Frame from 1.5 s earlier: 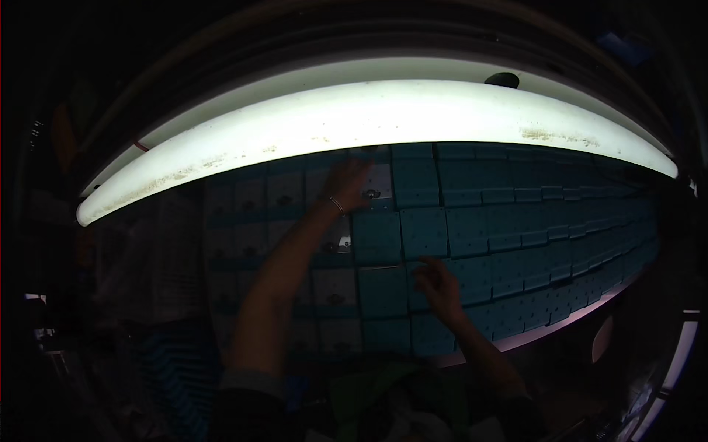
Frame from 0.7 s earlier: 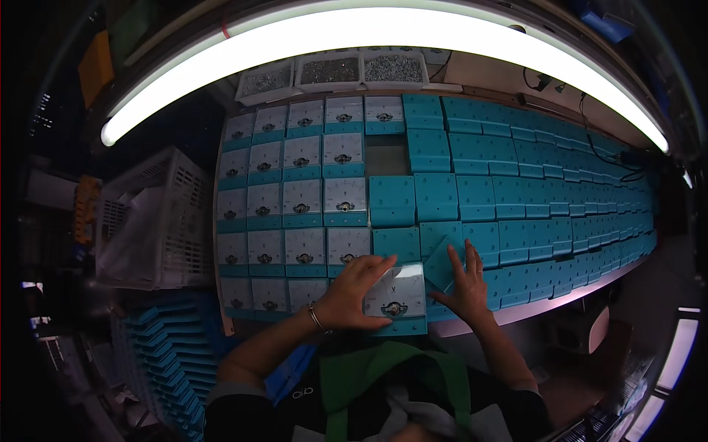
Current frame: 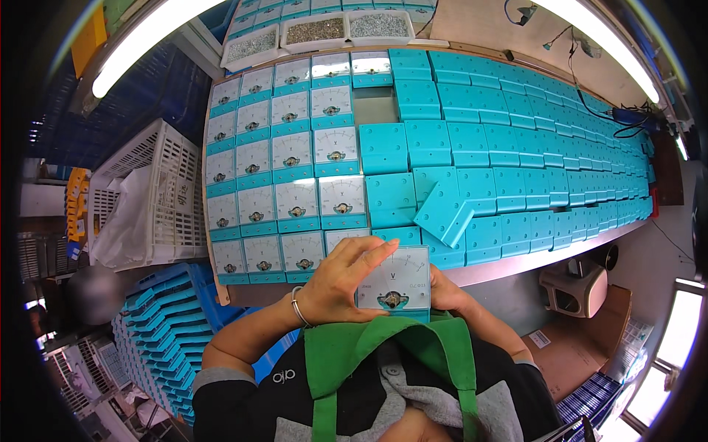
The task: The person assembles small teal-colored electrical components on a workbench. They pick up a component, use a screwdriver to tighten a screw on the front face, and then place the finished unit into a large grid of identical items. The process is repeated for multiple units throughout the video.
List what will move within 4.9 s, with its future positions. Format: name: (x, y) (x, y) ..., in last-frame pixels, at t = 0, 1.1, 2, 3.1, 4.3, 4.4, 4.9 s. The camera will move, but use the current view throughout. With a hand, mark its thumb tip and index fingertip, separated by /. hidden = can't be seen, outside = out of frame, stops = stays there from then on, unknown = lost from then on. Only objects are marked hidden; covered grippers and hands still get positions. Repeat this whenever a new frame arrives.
teal voltmeter with white dial: (393, 282) (390, 271) (371, 230) (391, 220) hidden hidden (376, 103)
teal voltmeter with white dial: (371, 67) (371, 67) (371, 67) (371, 67) hidden hidden (387, 169)
teal plastic back cover: (445, 212) (445, 212) (405, 229) (393, 222) hidden hidden (376, 103)
left hand: (383, 313)/(394, 243) (381, 303)/(377, 225) (370, 231)/(366, 187) (367, 237)/(360, 200) (347, 102)/(347, 76) (354, 98)/(356, 68) (363, 200)/(372, 150)
right hand: (398, 299)/(387, 280) (405, 280)/(395, 257) (420, 253)/(402, 216) (406, 232)/(407, 202) (417, 216)/(420, 197) (419, 209)/(421, 193) (423, 183)/(427, 173)

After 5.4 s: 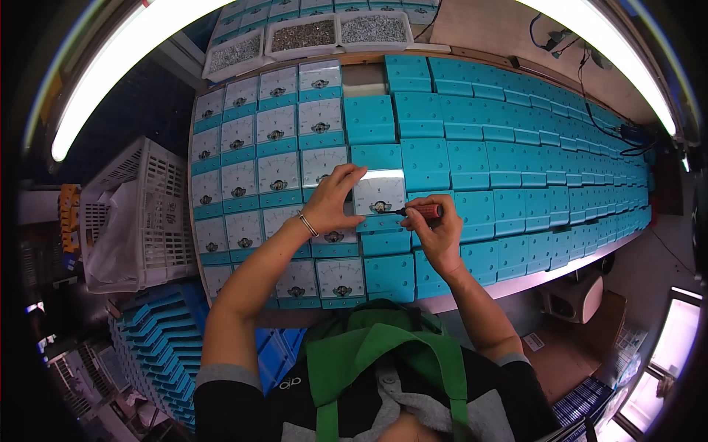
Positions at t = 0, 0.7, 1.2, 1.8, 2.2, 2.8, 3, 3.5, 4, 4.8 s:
teal voltmeter with white dial: (379, 196) (379, 197) (379, 196) (379, 197) (379, 197) (380, 197) (380, 198) (383, 251) (362, 342) (365, 347)
teal plastic back cover: hidden hidden hidden hidden hidden hidden hidden (415, 259) (411, 275) (413, 283)
red-handled screwdriver: (420, 211) (408, 201) (405, 205) (397, 211) (400, 201) (408, 201) (407, 200) (424, 287) hidden hidden
left hand: (359, 220)/(366, 168) (359, 220)/(367, 169) (361, 222)/(368, 169) (362, 220)/(367, 167) (363, 218)/(369, 167) (373, 220)/(374, 169) (376, 219)/(375, 166) (385, 272)/(365, 201) (366, 342)/(358, 269) (366, 358)/(363, 292)
right hand: (408, 212)/(420, 202) (396, 206)/(406, 197) (391, 211)/(401, 200) (383, 218)/(392, 207) (387, 208)/(392, 197) (392, 206)/(400, 196) (389, 207)/(397, 196) (429, 234)/(409, 229) (407, 282)/(420, 242) (382, 342)/(374, 330)

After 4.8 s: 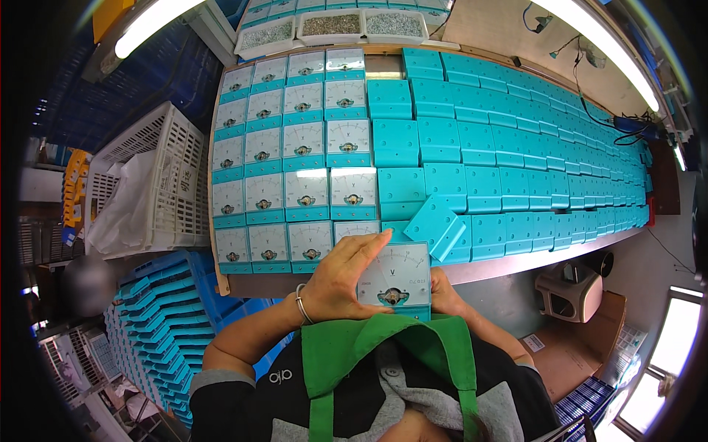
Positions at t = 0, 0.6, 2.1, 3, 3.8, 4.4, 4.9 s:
teal voltmeter with white dial: (394, 280) (395, 279) (374, 235) (367, 95) hidden hidden hidden
teal plastic back cover: (435, 228) (435, 228) (396, 237) (373, 91) hidden hidden hidden
left hand: (387, 311)/(389, 232) (389, 309)/(390, 231) (376, 236)/(365, 190) (358, 98)/(341, 80) (275, 118)/(256, 102) (326, 128)/(320, 100) (344, 119)/(355, 84)
right hand: (400, 301)/(392, 289) (400, 302)/(393, 289) (393, 265)/(391, 217) (414, 181)/(424, 155) (407, 218)/(410, 201) (403, 222)/(405, 207) (397, 190)/(398, 171)

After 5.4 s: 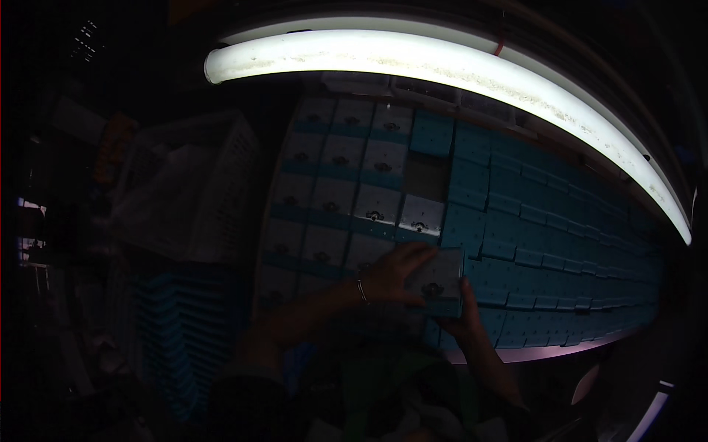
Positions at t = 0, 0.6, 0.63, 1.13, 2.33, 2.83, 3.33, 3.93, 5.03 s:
teal voltmeter with white dial: (436, 281) (400, 354) (400, 360) (400, 377) (374, 341) (405, 319) (405, 325) (406, 307) (430, 171)
teal plastic back cover: hidden (480, 308) (480, 308) (480, 308) (477, 299) (429, 321) (419, 328) (406, 310) (430, 171)
left hand: (422, 305)/(436, 247) (383, 368)/(409, 313) (382, 372)/(410, 318) (383, 385)/(410, 336) (358, 359)/(377, 307) (402, 320)/(405, 268) (402, 332)/(404, 273) (381, 313)/(382, 275) (398, 226)/(422, 194)
right hand: (469, 278)/(437, 271) (415, 348)/(419, 327) (408, 357)/(408, 343) (398, 376)/(394, 366) (461, 316)/(479, 287) (437, 332)/(427, 299) (409, 345)/(418, 301) (417, 312)/(425, 287) (432, 286)/(436, 268)

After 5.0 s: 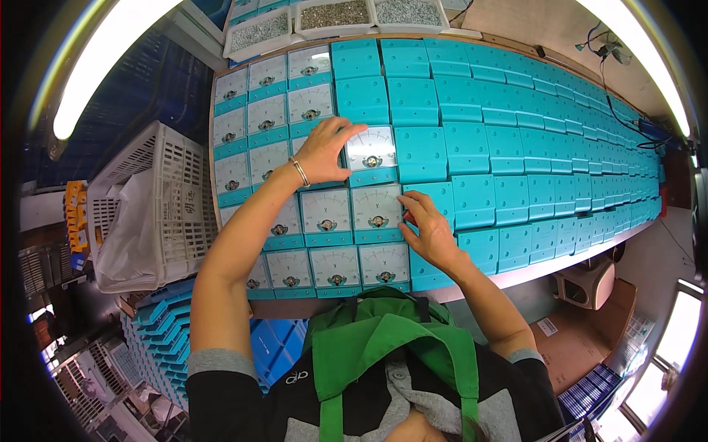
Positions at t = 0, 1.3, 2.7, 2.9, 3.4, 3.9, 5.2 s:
red-handled screwdriver: hidden (393, 236) (393, 235) (394, 235) (396, 226) (420, 281) (411, 290)
left hand: (347, 171)/(361, 129) (359, 229)/(359, 186) (361, 230)/(360, 187) (361, 230)/(359, 187) (361, 228)/(363, 184) (418, 212)/(422, 187) (366, 280)/(370, 242)
right hand: (403, 225)/(402, 204) (376, 235)/(395, 236) (380, 239)/(383, 227) (381, 238)/(383, 227) (385, 231)/(387, 219) (412, 283)/(418, 270) (409, 293)/(410, 287)

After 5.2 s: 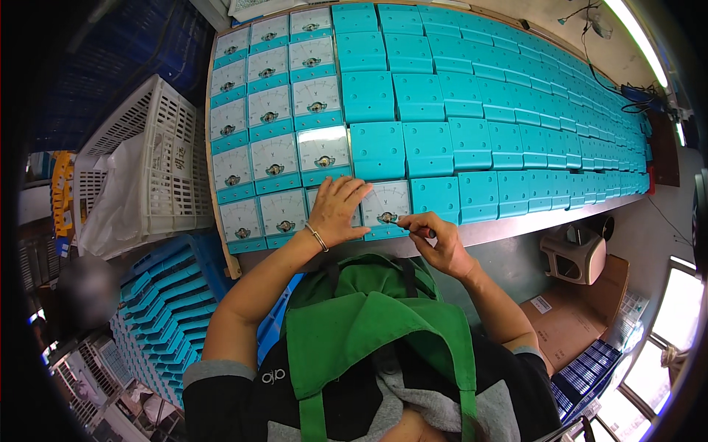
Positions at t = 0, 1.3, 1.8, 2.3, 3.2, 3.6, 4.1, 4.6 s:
teal voltmeter with white dial: (386, 209) (386, 209) (386, 209) (386, 209) (386, 209) (401, 209) (393, 234) (388, 270)
red-handled screwdriver: (416, 229) hidden (412, 211) (419, 216) (416, 214) (460, 231) hidden hidden
left hand: (364, 230)/(369, 186) (363, 229)/(368, 185) (364, 229)/(369, 186) (365, 229)/(369, 186) (371, 229)/(374, 183) (396, 235)/(386, 171) (386, 261)/(381, 186) (382, 301)/(382, 228)
right hand: (413, 233)/(415, 224) (405, 248)/(396, 249) (404, 219)/(404, 209) (408, 218)/(412, 208) (399, 217)/(409, 209) (457, 201)/(443, 196) (444, 208)/(460, 159) (397, 289)/(387, 277)

